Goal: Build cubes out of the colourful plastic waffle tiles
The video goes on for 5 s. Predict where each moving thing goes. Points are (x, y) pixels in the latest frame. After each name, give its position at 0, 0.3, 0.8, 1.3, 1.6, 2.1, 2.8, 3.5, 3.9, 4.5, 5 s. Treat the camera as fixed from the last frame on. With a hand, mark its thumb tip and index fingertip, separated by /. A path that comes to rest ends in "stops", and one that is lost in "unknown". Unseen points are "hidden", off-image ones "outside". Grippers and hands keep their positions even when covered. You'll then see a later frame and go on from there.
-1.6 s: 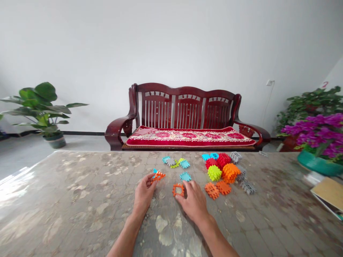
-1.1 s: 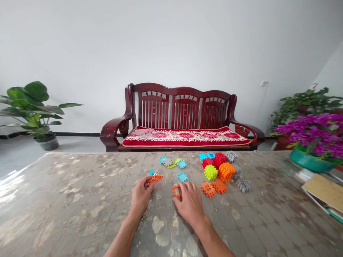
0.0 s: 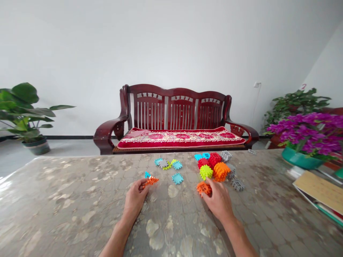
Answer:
orange square frame tile: (204, 188) (204, 188) (204, 188) (205, 188) (205, 187) (216, 185) stops
orange triangle tile: (154, 180) (155, 181) (155, 182) (155, 182) (156, 182) (155, 182) (157, 181) (176, 192) (179, 195) (188, 197) (188, 196)
orange triangle tile: (148, 183) (150, 183) (150, 183) (150, 184) (150, 184) (150, 184) (152, 182) (170, 190) (172, 193) (168, 190) (166, 190)
left hand: (149, 185)/(149, 181) (150, 186)/(150, 181) (150, 186)/(150, 182) (151, 187)/(150, 182) (151, 187)/(150, 182) (151, 187)/(150, 182) (153, 185)/(151, 183) (172, 195)/(168, 193) (174, 199)/(168, 196) (165, 188)/(163, 188) (162, 189)/(161, 187)
right hand: (206, 191)/(206, 180) (206, 191)/(205, 181) (207, 192)/(209, 180) (205, 191)/(208, 179) (206, 192)/(208, 178) (218, 189)/(225, 177) (216, 187)/(221, 177) (182, 199)/(181, 186) (183, 199)/(179, 191) (197, 203)/(187, 195) (193, 198)/(188, 188)

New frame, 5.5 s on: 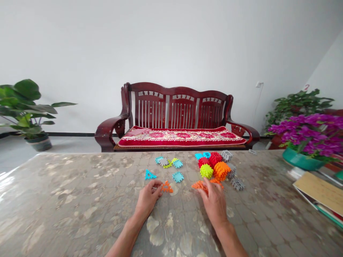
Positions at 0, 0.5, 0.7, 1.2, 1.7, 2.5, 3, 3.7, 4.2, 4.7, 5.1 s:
orange triangle tile: (167, 188) (166, 188) (169, 191) (176, 199) (199, 185) (202, 186) stops
grey square tile: (163, 162) (163, 162) (163, 162) (163, 162) (163, 162) (163, 162) (163, 162) (163, 162) (159, 174) (156, 181) (166, 183)
lime green square frame tile: (168, 165) (168, 165) (168, 165) (168, 165) (168, 165) (168, 165) (168, 165) (167, 166) (165, 177) (163, 185) (166, 184)
light blue square tile: (159, 160) (159, 160) (159, 160) (159, 160) (159, 160) (159, 160) (159, 160) (159, 160) (155, 170) (156, 177) (156, 177)
left hand: (163, 186)/(162, 187) (163, 186)/(163, 187) (165, 188)/(163, 188) (172, 196)/(170, 191) (167, 187)/(165, 185) (165, 188)/(164, 187) (144, 181)/(146, 177) (144, 185)/(147, 179) (146, 184)/(149, 178) (154, 186)/(151, 173) (154, 185)/(155, 180)
right hand: (201, 188)/(202, 178) (206, 187)/(207, 179) (195, 193)/(194, 185) (180, 205)/(175, 192) (202, 189)/(201, 181) (208, 189)/(206, 187) (190, 197)/(185, 192) (164, 169)/(165, 155) (162, 178)/(160, 168) (164, 188)/(159, 173) (167, 188)/(163, 173)

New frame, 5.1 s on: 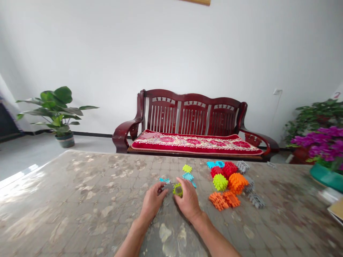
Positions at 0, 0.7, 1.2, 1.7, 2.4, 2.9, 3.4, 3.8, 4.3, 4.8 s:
grey square tile: (178, 190) (179, 190) (243, 189) (262, 193) (261, 193) (251, 179) (248, 179) stops
left hand: (166, 190)/(167, 186) (174, 190)/(173, 184) (173, 191)/(171, 186) (173, 193)/(171, 187) (173, 193)/(171, 188) (173, 193)/(171, 188) (172, 194)/(170, 188) (172, 193)/(170, 188) (172, 191)/(170, 189) (158, 188)/(159, 181)
right hand: (179, 195)/(175, 179) (186, 198)/(182, 184) (242, 196)/(247, 187) (261, 200)/(268, 195) (262, 200)/(267, 196) (252, 185)/(255, 179) (246, 185)/(252, 179) (246, 183)/(251, 177) (252, 191)/(255, 179) (205, 195)/(198, 185)

